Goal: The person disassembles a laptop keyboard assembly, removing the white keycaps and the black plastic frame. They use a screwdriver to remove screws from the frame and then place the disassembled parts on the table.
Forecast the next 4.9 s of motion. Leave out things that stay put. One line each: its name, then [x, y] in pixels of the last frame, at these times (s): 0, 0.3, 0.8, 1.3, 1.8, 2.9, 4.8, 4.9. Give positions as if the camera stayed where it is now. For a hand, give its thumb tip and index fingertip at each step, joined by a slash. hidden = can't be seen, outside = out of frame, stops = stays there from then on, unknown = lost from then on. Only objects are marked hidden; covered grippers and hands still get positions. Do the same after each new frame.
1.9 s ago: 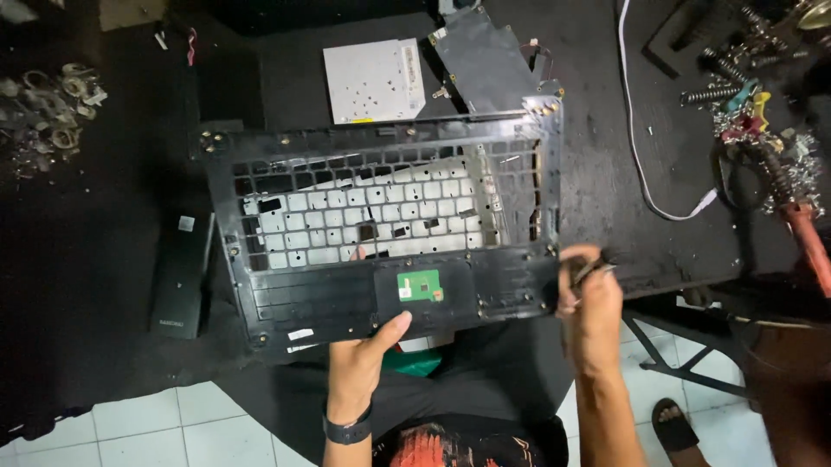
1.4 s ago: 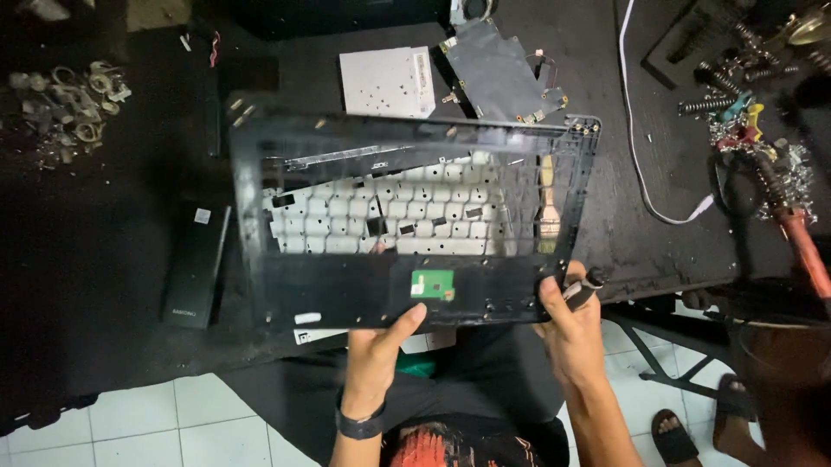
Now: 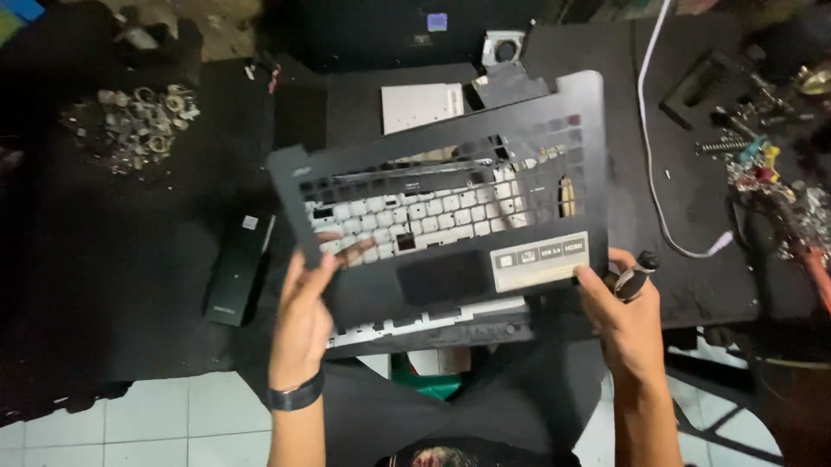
black laptop keyboard frame with touchpad: [444, 214] [439, 201] [442, 201] [440, 199] [438, 198] [437, 196] [449, 216] [447, 216]
black and white screwdriver: [631, 283] [629, 266] [434, 320] [424, 297] [439, 292] [480, 291] [583, 285] [576, 283]
left hand: [337, 244]/[305, 233] [349, 239]/[321, 210] [359, 237]/[334, 207] [360, 236]/[337, 207] [369, 225]/[328, 202] [361, 235]/[344, 209] [393, 294]/[359, 261] [399, 287]/[359, 261]
right hand: [580, 270]/[588, 256] [595, 252]/[619, 240] [433, 325]/[419, 284] [418, 304]/[413, 259] [437, 298]/[428, 252] [476, 298]/[479, 255] [547, 278]/[556, 265] [543, 274]/[550, 262]

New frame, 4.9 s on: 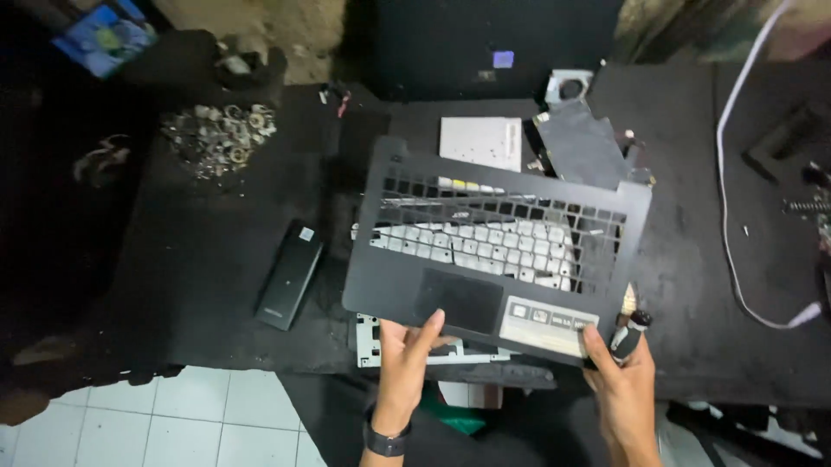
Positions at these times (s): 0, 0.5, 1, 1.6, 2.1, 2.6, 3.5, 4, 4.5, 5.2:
left hand: [437, 318]/[402, 286] [449, 316]/[395, 275] [471, 322]/[451, 287] [497, 334]/[484, 302] [478, 311]/[469, 289] [480, 317]/[468, 298] [456, 304]/[415, 262] [430, 289]/[399, 266] [439, 299]/[407, 263] [468, 314]/[429, 264]
right hand: [590, 324]/[600, 312] [588, 327]/[592, 313] [589, 327]/[595, 311] [590, 330]/[595, 311] [588, 330]/[600, 306] [584, 333]/[605, 294] [589, 335]/[601, 314] [591, 334]/[604, 318] [596, 331]/[606, 321] [598, 334]/[612, 316]

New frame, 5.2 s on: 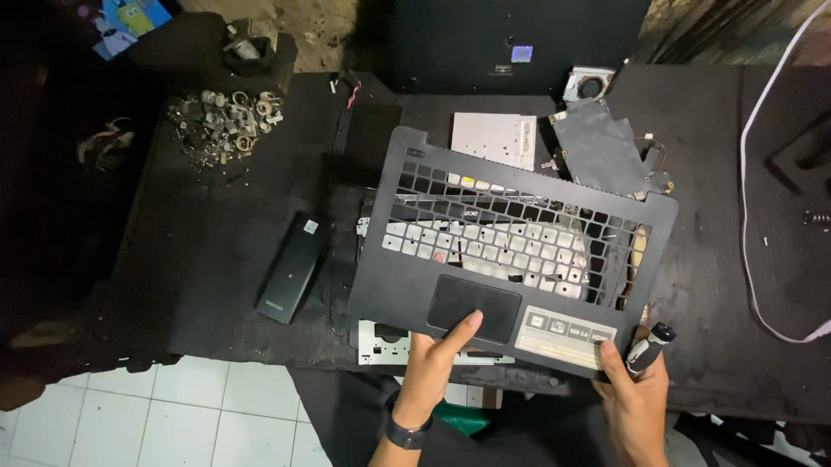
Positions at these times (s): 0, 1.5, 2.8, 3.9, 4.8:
left hand: [474, 317]/[435, 263] [485, 308]/[453, 269] [457, 298]/[436, 263] [494, 327]/[464, 275] [490, 315]/[459, 265]

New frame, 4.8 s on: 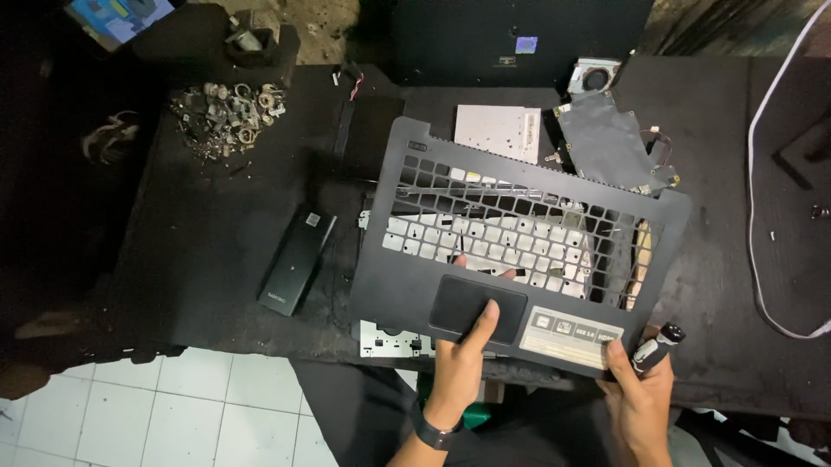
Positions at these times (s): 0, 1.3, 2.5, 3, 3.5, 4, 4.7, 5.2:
black laptop keyboard frame with touchpad: [513, 252] [514, 252] [522, 269] [535, 293] stops
black and white screwdriver: [652, 353] [647, 353] [676, 362] [692, 366] stops
left hand: [493, 307]/[461, 257] [480, 292]/[461, 260] [340, 304]/[384, 268] [394, 242]/[392, 206] [398, 241]/[399, 218] [413, 244]/[404, 225] stops
right hand: [614, 341]/[624, 321] [607, 342]/[625, 319] [636, 352]/[644, 343] [653, 354]/[667, 349] stops

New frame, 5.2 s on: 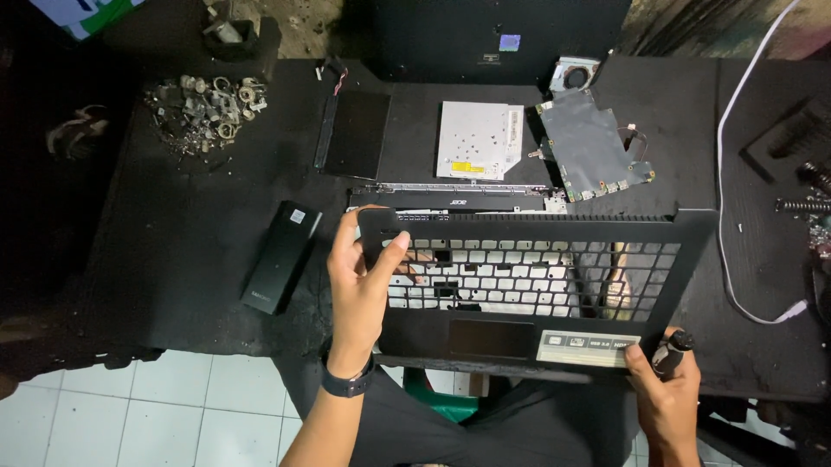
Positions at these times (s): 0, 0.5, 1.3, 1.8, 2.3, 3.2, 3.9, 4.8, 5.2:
black laptop keyboard frame with touchpad: [526, 288] [526, 287] [525, 287] [483, 287] [486, 279] [624, 251] [440, 226] [454, 256] [454, 259]
black and white screwdriver: [669, 357] [669, 357] [669, 357] [659, 354] [665, 353] [774, 409] [586, 443] [541, 323] [549, 311]
left hand: [404, 237]/[392, 216] [398, 237]/[393, 214] [390, 235]/[387, 209] [395, 270]/[377, 230] [424, 289]/[382, 239] [399, 291]/[383, 248] [334, 313]/[373, 255] [372, 274]/[378, 266] [374, 271]/[376, 262]
right hand: [632, 346]/[642, 340] [634, 346]/[644, 337] [634, 347]/[644, 340] [623, 343]/[631, 335] [619, 337]/[626, 331] [727, 384]/[754, 387] [543, 391]/[543, 378] [525, 319]/[533, 311] [539, 309]/[548, 300]

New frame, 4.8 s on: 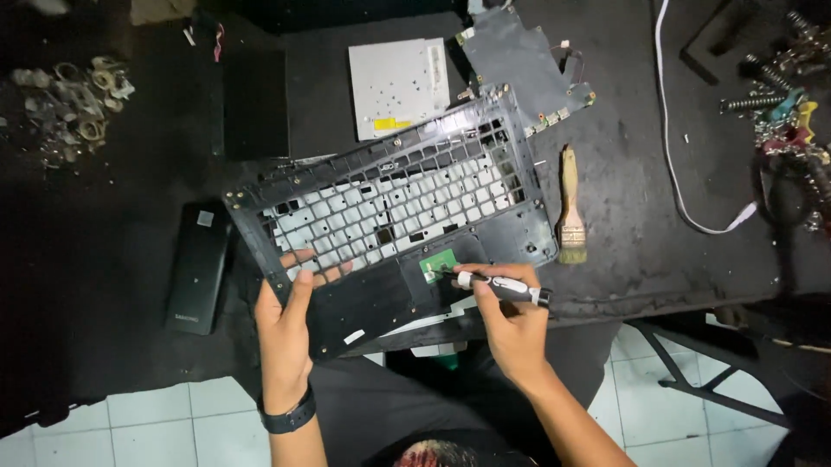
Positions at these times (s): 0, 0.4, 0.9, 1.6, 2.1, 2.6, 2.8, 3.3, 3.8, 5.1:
black laptop keyboard frame with touchpad: [396, 227] [398, 230] [414, 246] [430, 248] stops
black and white screwdriver: [496, 285] [501, 273] [462, 200] [273, 194] [268, 221] [257, 211] [257, 215] [265, 196] [257, 218] [261, 211]
left hand: [303, 271]/[310, 257] [305, 265]/[308, 253] [317, 304]/[267, 250] [326, 299]/[297, 254] [334, 295]/[299, 249] [360, 291]/[297, 249] stops
right hand: [479, 285]/[485, 275] [490, 273]/[499, 261] [446, 204]/[490, 130] [273, 215]/[266, 155] [260, 242]/[219, 207] [263, 234]/[224, 194] [257, 235]/[230, 186] [264, 221]/[244, 165] [250, 244]/[209, 233] [252, 253]/[215, 217]

